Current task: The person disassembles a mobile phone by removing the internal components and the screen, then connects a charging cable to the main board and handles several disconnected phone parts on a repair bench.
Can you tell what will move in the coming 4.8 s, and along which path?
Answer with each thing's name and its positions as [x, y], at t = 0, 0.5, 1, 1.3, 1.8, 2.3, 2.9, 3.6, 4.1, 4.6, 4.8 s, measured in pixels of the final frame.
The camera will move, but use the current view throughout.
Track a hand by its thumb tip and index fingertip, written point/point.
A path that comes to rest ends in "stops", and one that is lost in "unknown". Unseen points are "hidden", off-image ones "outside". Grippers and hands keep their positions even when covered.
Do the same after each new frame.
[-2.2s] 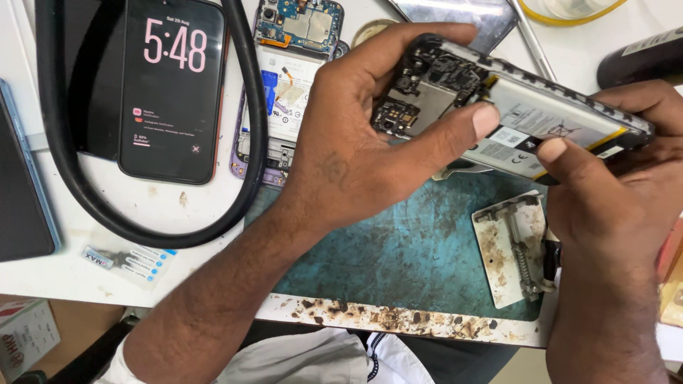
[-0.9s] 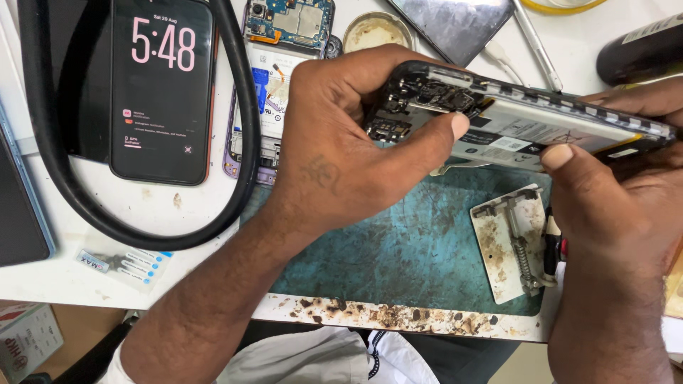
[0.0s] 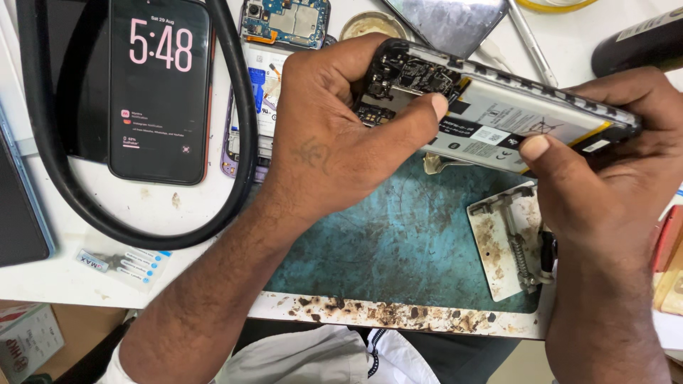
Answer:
opened black smartphone with exposed battery: [493, 110] [452, 113] [484, 129] [485, 103] [476, 110] [476, 108] [466, 109] [485, 90] [485, 83] stops
left hand: [439, 102]/[432, 105] [477, 223]/[480, 50] [476, 185]/[479, 101] [483, 176]/[486, 80] [486, 176]/[487, 103] [481, 174]/[487, 103] [483, 177]/[481, 99] [474, 178]/[444, 86] [476, 175]/[440, 93] [477, 175]/[434, 89] [478, 175]/[435, 96]
right hand: [535, 146]/[578, 126] [537, 144]/[490, 116] [524, 173]/[534, 109] [509, 149]/[521, 105] [494, 146]/[508, 111] [495, 146]/[511, 109] [490, 146]/[504, 112] [511, 138]/[522, 110] [514, 131]/[525, 98] [515, 128]/[526, 93] [516, 127]/[527, 93]

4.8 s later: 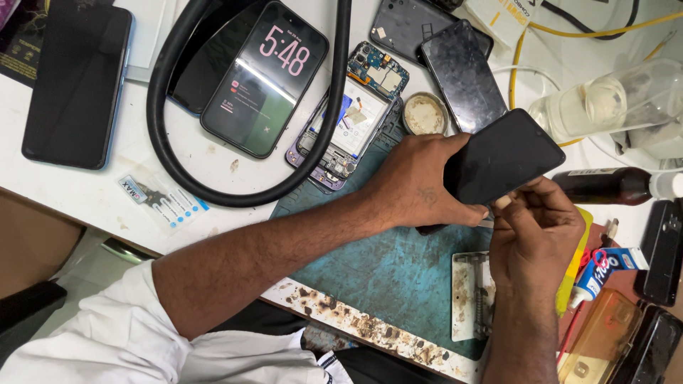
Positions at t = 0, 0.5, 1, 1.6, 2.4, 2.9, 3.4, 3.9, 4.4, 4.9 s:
opened black smartphone with exposed battery: [497, 162] [497, 162] [499, 162] [500, 162] [498, 163] [499, 163] [501, 164] [501, 167] [492, 177] [492, 173]
left hand: [481, 216]/[463, 161] [480, 217]/[463, 157] [482, 217]/[466, 153] [481, 218]/[464, 151] [481, 219]/[464, 153] [481, 220]/[465, 155] [489, 219]/[477, 153] outside/[602, 327] outside unknown
right hand: [505, 196]/[516, 178] [504, 198]/[518, 180] [506, 197]/[520, 180] [505, 198]/[520, 180] [505, 199]/[520, 181] [504, 199]/[519, 181] [508, 199]/[522, 176] [521, 190]/[539, 189] [513, 193]/[526, 185] [509, 190]/[520, 191]

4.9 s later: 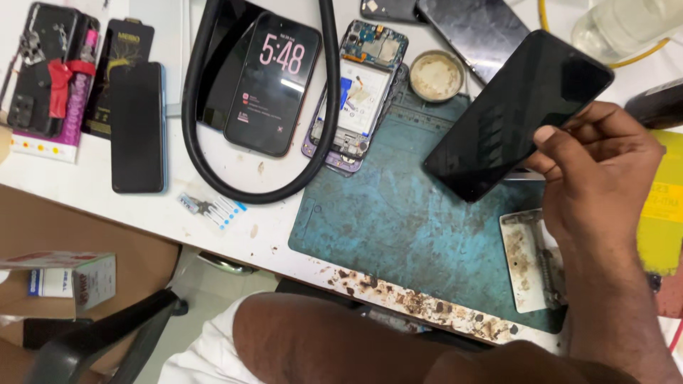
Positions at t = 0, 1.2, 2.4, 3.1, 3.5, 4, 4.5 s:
opened black smartphone with exposed battery: [516, 115] [536, 104] [514, 118] [502, 116] [504, 118] [501, 122] [499, 123]
right hand: [544, 130]/[557, 127] [550, 131]/[566, 127] [532, 150]/[548, 124] [519, 149]/[536, 125] [521, 152]/[538, 123] [512, 153]/[531, 127] [514, 159]/[532, 128]

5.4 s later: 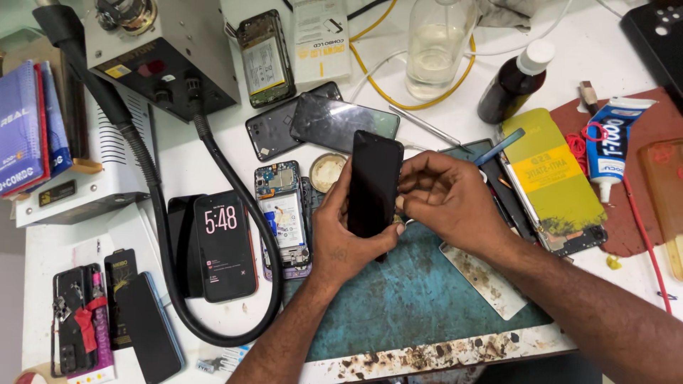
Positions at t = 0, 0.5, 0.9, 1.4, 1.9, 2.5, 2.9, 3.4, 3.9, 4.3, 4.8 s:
opened black smartphone with exposed battery: [374, 190] [373, 189] [372, 191] [373, 193] [373, 193] [373, 193] [364, 212] [376, 218] [384, 221] [385, 225] [375, 226]
left hand: [400, 227]/[354, 153] [398, 228]/[353, 152] [397, 229]/[354, 154] [399, 230]/[355, 155] [399, 230]/[354, 156] [398, 231]/[356, 159] [342, 226]/[394, 187] [340, 205]/[400, 209] [360, 221]/[408, 210] [363, 230]/[407, 219] [333, 213]/[407, 216]
right hand: [403, 203]/[397, 179] [402, 203]/[397, 178] [402, 205]/[399, 180] [401, 206]/[398, 182] [401, 206]/[396, 183] [400, 206]/[395, 183] [413, 183]/[410, 169] [400, 205]/[401, 196] [407, 206]/[409, 199] [408, 210]/[414, 208] [414, 208]/[424, 201]

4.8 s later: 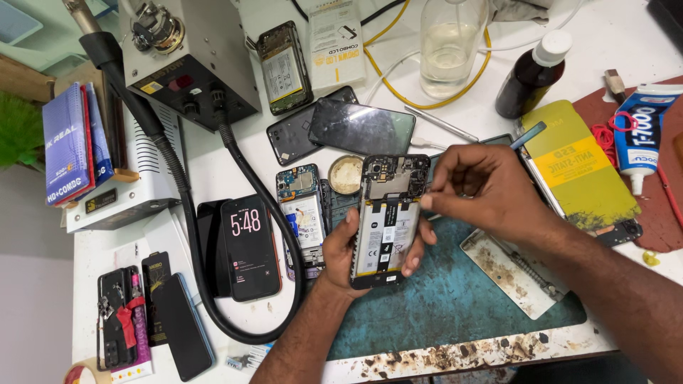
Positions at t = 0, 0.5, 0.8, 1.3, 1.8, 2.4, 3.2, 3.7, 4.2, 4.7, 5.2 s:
left hand: [346, 209]/[421, 210] [339, 205]/[419, 202] [334, 199]/[415, 196] [334, 197]/[409, 195] [341, 195]/[411, 188] [363, 206]/[418, 201] [376, 228]/[420, 205] [366, 223]/[417, 218] [375, 232]/[418, 201] [363, 224]/[414, 213] [363, 222]/[413, 215]
right hand: [428, 202]/[438, 194] [439, 194]/[450, 186] [437, 181]/[457, 176] [443, 172]/[449, 164] [426, 175]/[423, 166] [418, 197]/[420, 190] [417, 202]/[419, 196] [416, 203]/[422, 197] [415, 203]/[423, 196] [419, 192]/[413, 192] [423, 186]/[413, 192]

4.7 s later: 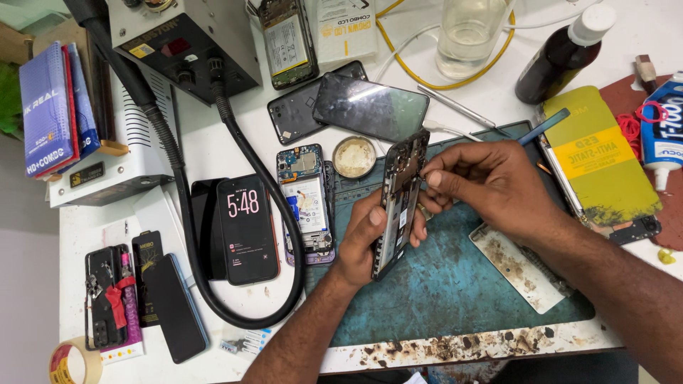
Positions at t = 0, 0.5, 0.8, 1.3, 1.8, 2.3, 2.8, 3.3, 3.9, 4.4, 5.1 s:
opened black smartphone with exposed battery: [399, 204] [400, 203] [395, 203] [404, 211] [410, 215] [413, 220] [406, 220] [405, 249] [395, 233] [365, 190] [390, 188]
left hand: [374, 213]/[426, 202] [374, 211]/[424, 204] [356, 196]/[426, 184] [365, 201]/[435, 195] [376, 213]/[437, 216] [380, 213]/[442, 212] [365, 211]/[436, 213] [353, 268]/[417, 238] [356, 245]/[434, 221] [330, 182]/[395, 150] [363, 172]/[414, 171]
right hand: [433, 181]/[425, 180] [438, 174]/[426, 180] [445, 168]/[438, 154] [430, 192]/[424, 186] [436, 198]/[422, 180] [442, 204]/[441, 194] [433, 208]/[421, 196] [427, 250]/[424, 239] [424, 234]/[423, 218] [450, 141]/[448, 112] [425, 131]/[431, 115]

